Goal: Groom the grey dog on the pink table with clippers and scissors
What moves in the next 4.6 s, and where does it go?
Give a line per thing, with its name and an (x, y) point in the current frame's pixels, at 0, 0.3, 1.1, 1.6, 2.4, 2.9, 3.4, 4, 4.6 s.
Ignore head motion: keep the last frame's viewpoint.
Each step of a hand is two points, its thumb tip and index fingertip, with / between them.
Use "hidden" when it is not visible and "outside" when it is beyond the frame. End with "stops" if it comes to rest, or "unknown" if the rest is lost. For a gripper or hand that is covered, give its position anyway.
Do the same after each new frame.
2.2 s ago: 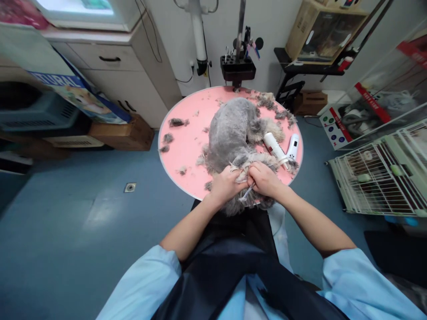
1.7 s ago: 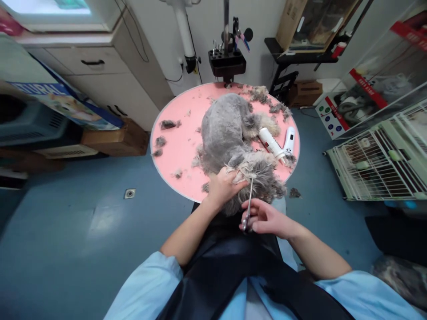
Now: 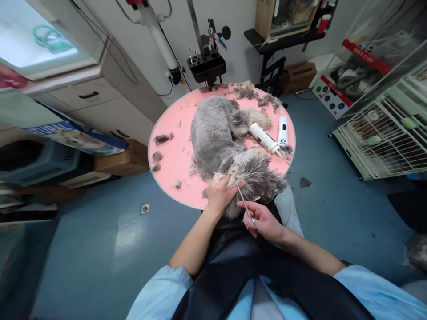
metal scissor-style forceps: (248, 211) (250, 210) (246, 209) (248, 207) (253, 205) (255, 206) (254, 205) (251, 197) (256, 202)
right hand: (242, 223)/(233, 204) (246, 224)/(237, 208) (242, 221)/(234, 206) (241, 218)/(236, 204) (248, 214)/(241, 201) (255, 216)/(244, 206) (249, 217)/(243, 202) (249, 210)/(245, 197) (253, 215)/(247, 203)

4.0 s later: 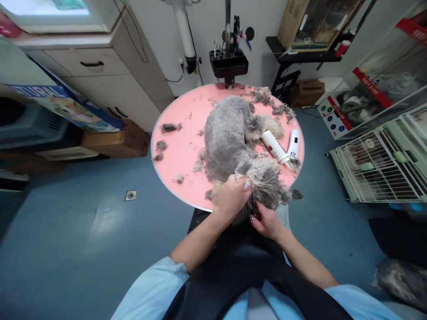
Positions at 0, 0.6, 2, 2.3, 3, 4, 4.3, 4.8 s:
metal scissor-style forceps: (254, 204) (261, 211) (262, 217) (260, 212) (261, 219) (267, 159) (278, 175) (264, 201)
left hand: (249, 185)/(244, 184) (251, 188)/(244, 183) (252, 188)/(244, 181) (251, 187)/(244, 181) (240, 176)/(243, 185) (247, 176)/(242, 167) (248, 176)/(243, 167) (255, 177)/(247, 169)
right hand: (250, 217)/(247, 203) (258, 225)/(250, 211) (258, 227)/(250, 211) (257, 224)/(250, 208) (262, 222)/(255, 212) (255, 167)/(252, 166) (266, 193)/(264, 177) (273, 206)/(251, 207)

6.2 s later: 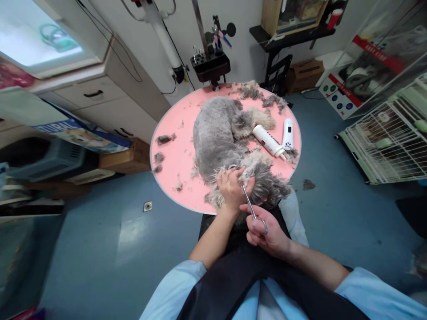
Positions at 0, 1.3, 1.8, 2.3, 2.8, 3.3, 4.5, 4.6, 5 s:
metal scissor-style forceps: (252, 211) (254, 205) (257, 203) (257, 210) (257, 208) (253, 210) (251, 208) (250, 209) (259, 205)
right hand: (250, 221)/(242, 212) (259, 215)/(246, 210) (267, 211)/(250, 211) (258, 222)/(248, 213) (257, 216)/(248, 209) (246, 223)/(243, 210) (243, 221)/(242, 209) (242, 224)/(242, 210) (264, 217)/(250, 212)

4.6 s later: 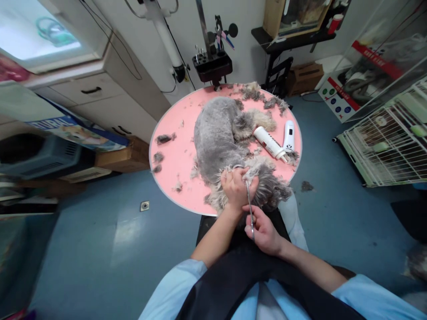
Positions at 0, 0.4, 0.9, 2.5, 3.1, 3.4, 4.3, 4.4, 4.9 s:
metal scissor-style forceps: (251, 211) (260, 208) (258, 215) (257, 211) (247, 180) (272, 165) (250, 163) (254, 161) (259, 165)
left hand: (254, 176)/(246, 169) (256, 177)/(246, 169) (254, 179)/(247, 171) (241, 180)/(249, 183) unknown
right hand: (242, 226)/(242, 212) (266, 220)/(251, 214) (258, 228)/(250, 218) (260, 228)/(247, 209) (242, 183)/(244, 185) (256, 171)/(258, 178) (242, 170)/(241, 174) (244, 167)/(241, 166) (243, 175)/(244, 171)

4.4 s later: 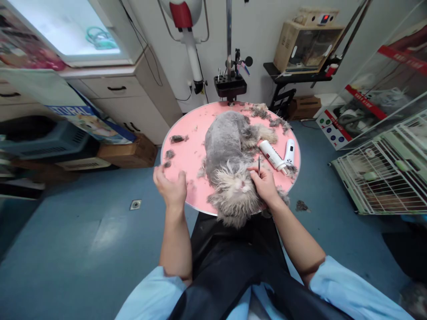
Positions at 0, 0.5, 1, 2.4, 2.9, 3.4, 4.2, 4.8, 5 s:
metal scissor-style forceps: (259, 167) (264, 170) (258, 167) (259, 197) (262, 203) (240, 157) (243, 164) (253, 182) (249, 204)
grey dog: (234, 160) (236, 157) (235, 157) (232, 154) stops
left hand: (183, 169)/(180, 170) (249, 181)/(241, 165) (250, 182)/(245, 179) (251, 180)/(242, 170) (249, 179)/(241, 167) (239, 180)/(224, 150) (234, 177)/(227, 171) (235, 178)/(232, 175) (236, 179)/(232, 173)
right hand: (250, 171)/(246, 170) (249, 177)/(250, 174) (255, 172)/(258, 178) (265, 201)/(250, 201) (260, 216)/(255, 205) (232, 166)/(234, 162) (234, 169)/(235, 173) (250, 193)/(251, 182) (253, 217)/(246, 206)

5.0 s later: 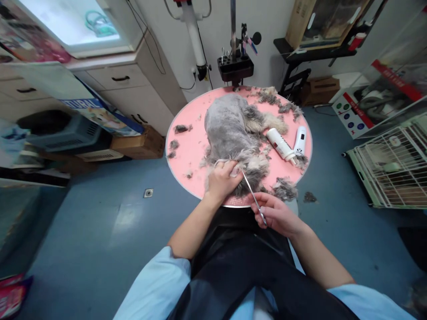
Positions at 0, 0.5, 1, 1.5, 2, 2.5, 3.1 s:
metal scissor-style forceps: (254, 196) (247, 192) (245, 194) (245, 195) (243, 198) (243, 193) (245, 171)
right hand: (257, 210)/(250, 198) (252, 202)/(241, 200) (241, 204)/(238, 197) (241, 208)/(239, 202) (238, 213)/(234, 200) (238, 210)/(237, 199) (241, 176)/(241, 172)

